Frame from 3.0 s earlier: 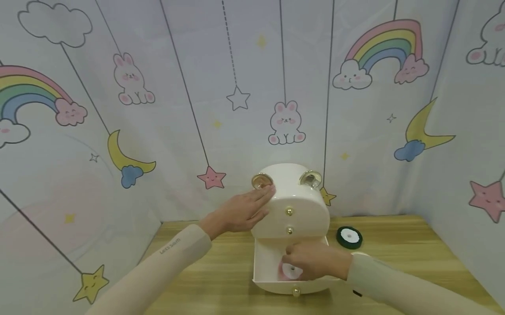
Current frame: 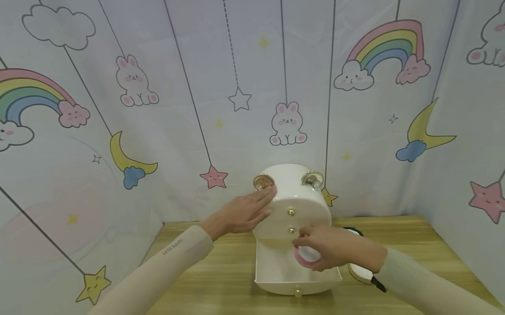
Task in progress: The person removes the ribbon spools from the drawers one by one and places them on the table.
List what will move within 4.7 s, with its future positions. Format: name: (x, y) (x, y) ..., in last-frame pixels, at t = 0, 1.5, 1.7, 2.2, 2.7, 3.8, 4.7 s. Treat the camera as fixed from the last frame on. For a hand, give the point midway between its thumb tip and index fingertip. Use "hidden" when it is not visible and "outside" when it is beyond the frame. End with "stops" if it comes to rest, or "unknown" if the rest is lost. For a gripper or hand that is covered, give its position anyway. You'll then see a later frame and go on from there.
pink ribbon spool: (308, 255) (367, 272) (373, 276) (380, 296) (382, 301) stops
right hand: (298, 255) (351, 272) (356, 276) (361, 293) (361, 299) (357, 294) (324, 287)

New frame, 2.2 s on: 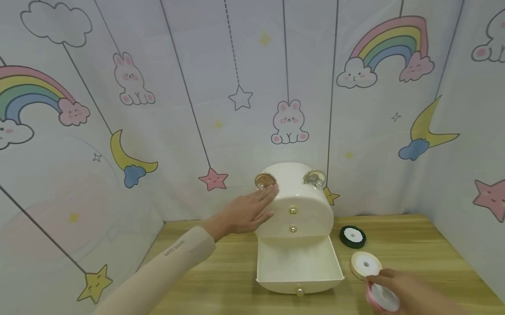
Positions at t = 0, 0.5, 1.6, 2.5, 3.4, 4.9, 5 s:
right hand: (363, 295) (363, 301) (359, 296) (326, 289) (297, 295) (293, 302) (293, 301)

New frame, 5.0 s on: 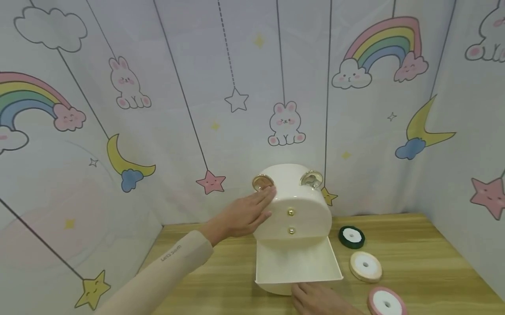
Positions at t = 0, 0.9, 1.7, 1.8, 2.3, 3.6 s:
white bottom drawer with gold knob: (297, 266) (295, 254) (294, 249) (294, 248) (292, 245) hidden
right hand: (291, 304) (291, 270) (290, 257) (290, 257) (287, 251) unknown

